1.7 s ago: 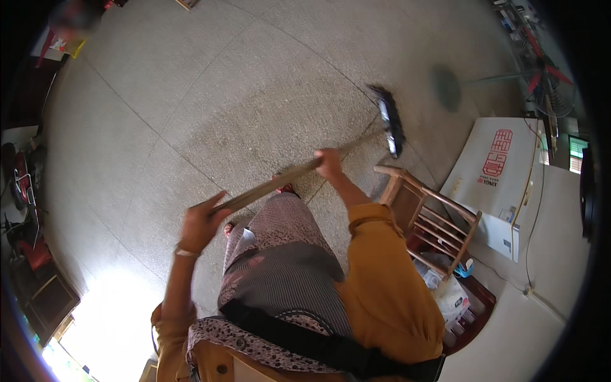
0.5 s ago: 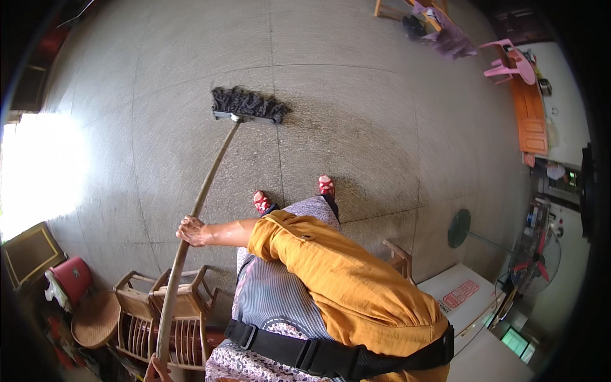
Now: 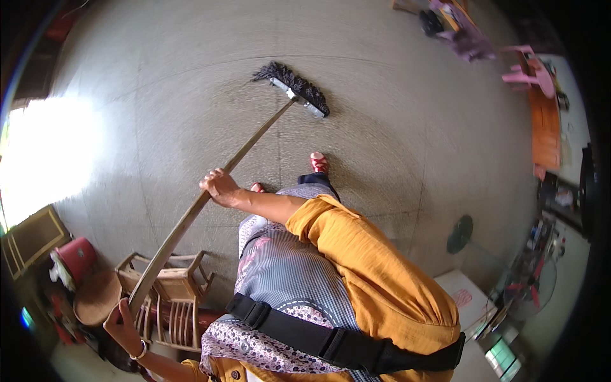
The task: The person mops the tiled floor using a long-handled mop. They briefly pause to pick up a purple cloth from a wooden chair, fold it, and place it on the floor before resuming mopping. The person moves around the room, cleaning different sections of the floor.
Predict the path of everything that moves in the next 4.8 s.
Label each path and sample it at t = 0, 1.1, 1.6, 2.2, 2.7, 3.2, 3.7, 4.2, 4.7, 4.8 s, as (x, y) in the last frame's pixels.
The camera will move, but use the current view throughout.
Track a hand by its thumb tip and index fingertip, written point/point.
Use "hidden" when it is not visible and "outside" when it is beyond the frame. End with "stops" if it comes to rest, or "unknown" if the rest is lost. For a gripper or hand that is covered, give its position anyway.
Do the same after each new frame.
long-handled mop: (243, 151) (393, 143) (273, 120) (202, 137) (327, 29) (341, 25) (260, 96) (359, 59) (394, 64) (388, 63)
left hand: (121, 301)/(124, 301) (360, 129)/(352, 117) (176, 272)/(168, 264) (126, 312)/(125, 310) (227, 99)/(212, 94) (268, 93)/(264, 73) (83, 223)/(88, 225) (238, 90)/(232, 91) (322, 100)/(319, 78) (309, 102)/(307, 81)
right hand: (209, 190)/(206, 187) (386, 148)/(387, 147) (240, 154)/(242, 158) (178, 201)/(176, 194) (292, 57)/(296, 60) (317, 56)/(318, 56) (199, 150)/(199, 144) (317, 88)/(320, 82) (358, 87)/(363, 80) (351, 86)/(354, 81)

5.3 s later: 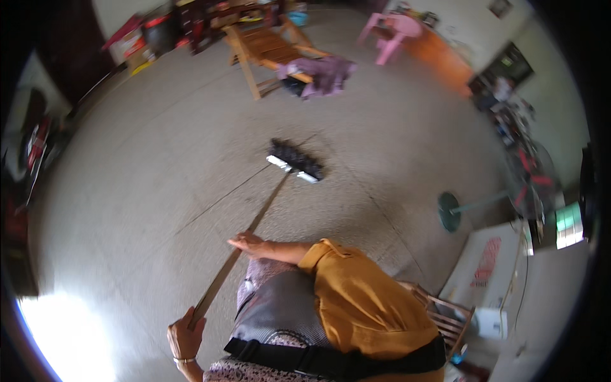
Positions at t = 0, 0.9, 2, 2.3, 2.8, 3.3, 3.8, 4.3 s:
long-handled mop: (261, 214) (260, 238) (287, 221) (283, 212) (292, 214) (299, 217) (296, 218) (287, 218)
left hand: (203, 320)/(192, 308) (188, 298)/(188, 287) (228, 299)/(226, 293) (248, 309)/(251, 298) (271, 322)/(273, 308) (288, 327)/(288, 316) (276, 323)/(279, 314) (276, 326)/(284, 314)
right hand: (248, 248)/(234, 237) (308, 130)/(323, 109) (257, 232)/(246, 210) (250, 232)/(250, 226) (260, 229)/(258, 226) stops

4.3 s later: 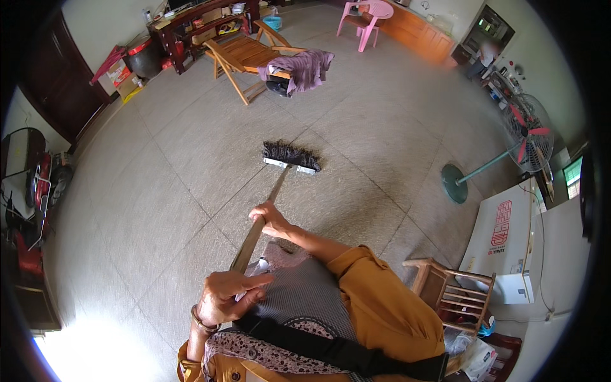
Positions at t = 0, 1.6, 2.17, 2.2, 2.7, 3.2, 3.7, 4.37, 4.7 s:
long-handled mop: (273, 195) (268, 198) (264, 199) (264, 200) (261, 201) (262, 199) (259, 196) (204, 320) (201, 309)
left hand: (262, 292)/(267, 277) (263, 294)/(267, 282) (258, 294)/(262, 280) (258, 294)/(262, 280) (256, 295)/(261, 279) (246, 286)/(250, 276) (185, 288)/(203, 292) outside outside
right hand: (256, 220)/(255, 217) (256, 218)/(255, 217) (254, 219)/(254, 218) (253, 219)/(254, 218) (252, 219)/(253, 219) (259, 217)/(253, 207) (256, 220)/(255, 217) (222, 359)/(217, 357) (229, 353)/(224, 353)

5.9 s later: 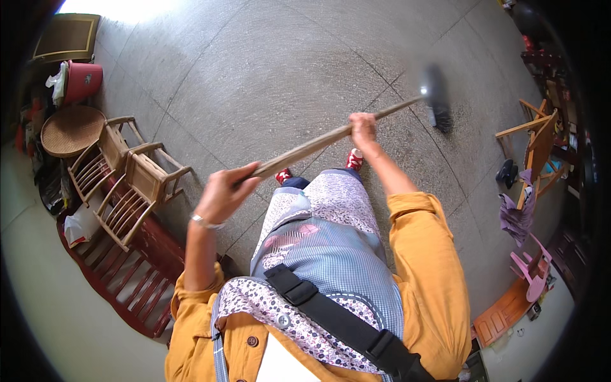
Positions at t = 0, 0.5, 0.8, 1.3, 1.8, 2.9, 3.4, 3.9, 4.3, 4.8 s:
long-handled mop: (380, 115) (193, 181) (198, 172) (283, 57) (397, 11) (300, 21) (437, 13) (464, 20) (426, 9) (404, 11)
left hand: (258, 184)/(257, 168) (108, 310)/(115, 312) (119, 312)/(124, 311) (135, 159)/(140, 163) (314, 41)/(311, 28) (117, 57)/(119, 57) outside outside outside outside
right hand: (351, 122)/(350, 122) (172, 226)/(175, 225) (178, 231)/(182, 229) (253, 97)/(253, 98) (376, 35)/(377, 36) (231, 47)/(231, 41) (399, 11)/(398, 13) (433, 18)/(436, 18) (371, 1)/(370, 2) (348, 1)/(349, 6)

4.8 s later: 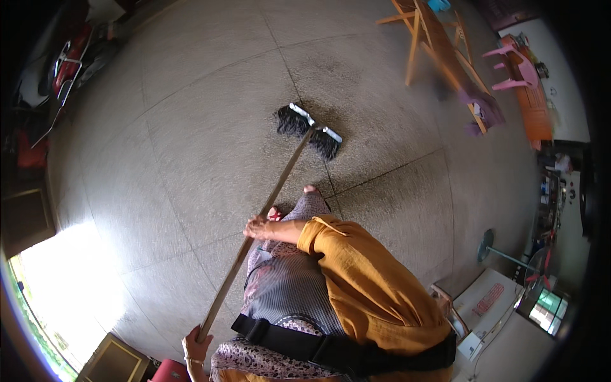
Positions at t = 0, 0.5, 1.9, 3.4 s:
long-handled mop: (274, 195) (340, 88) (343, 28) (401, 21)
left hand: (212, 337)/(200, 325) (258, 177)/(250, 152) outside outside
right hand: (246, 234)/(250, 232) (310, 113)/(313, 111) (303, 45)/(306, 45) (361, 23)/(363, 21)

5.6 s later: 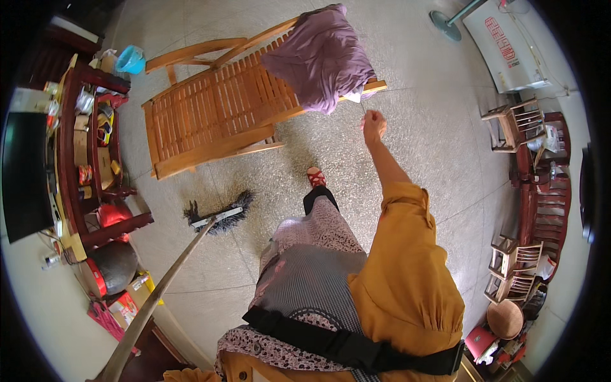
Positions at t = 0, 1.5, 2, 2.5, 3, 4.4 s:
long-handled mop: hidden (187, 189) (193, 187) (191, 183) (194, 185) (164, 286)
purple cloth: (323, 59) (316, 55) (317, 56) (305, 60) (303, 59) (262, 100)
right hand: (366, 112)/(365, 113) (342, 66)/(344, 61) (342, 42)/(345, 35) (325, 82)/(319, 75) (340, 40)/(343, 36) (266, 133)/(257, 123)

